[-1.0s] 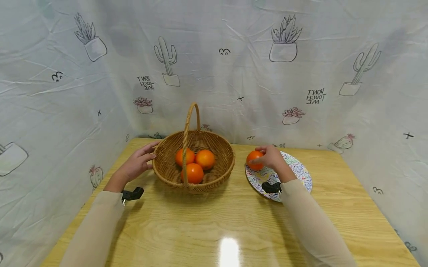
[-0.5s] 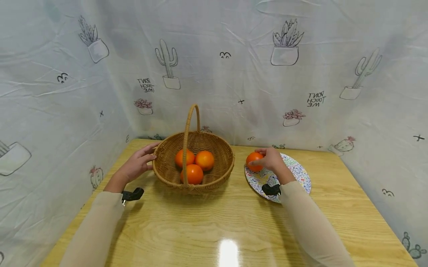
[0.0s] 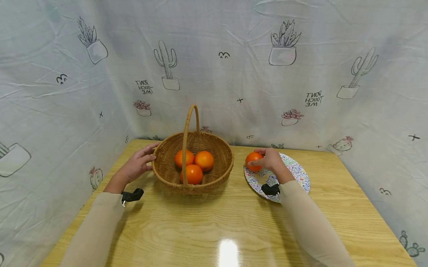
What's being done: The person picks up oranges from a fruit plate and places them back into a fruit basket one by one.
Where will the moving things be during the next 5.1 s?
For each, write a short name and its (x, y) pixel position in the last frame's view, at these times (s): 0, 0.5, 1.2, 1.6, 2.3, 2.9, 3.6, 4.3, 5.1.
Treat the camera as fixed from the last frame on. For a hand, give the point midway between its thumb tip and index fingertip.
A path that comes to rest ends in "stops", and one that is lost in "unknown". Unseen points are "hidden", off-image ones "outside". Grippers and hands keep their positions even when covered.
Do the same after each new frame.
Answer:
orange: (254, 162) (255, 163) (255, 163) (254, 164) (251, 159) (243, 153) (230, 148) (220, 142) (209, 131)
right hand: (251, 158) (251, 158) (251, 158) (251, 159) (248, 155) (242, 148) (228, 143) (217, 137) (206, 126)

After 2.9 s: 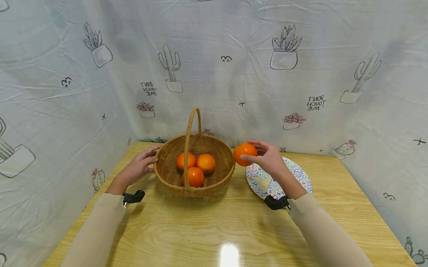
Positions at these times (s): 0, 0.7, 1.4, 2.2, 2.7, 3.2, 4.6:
orange: (245, 154) (232, 150) (221, 144) (210, 133) (204, 136) (201, 141) (192, 145)
right hand: (243, 150) (230, 145) (219, 139) (207, 128) (202, 132) (199, 137) (204, 134)

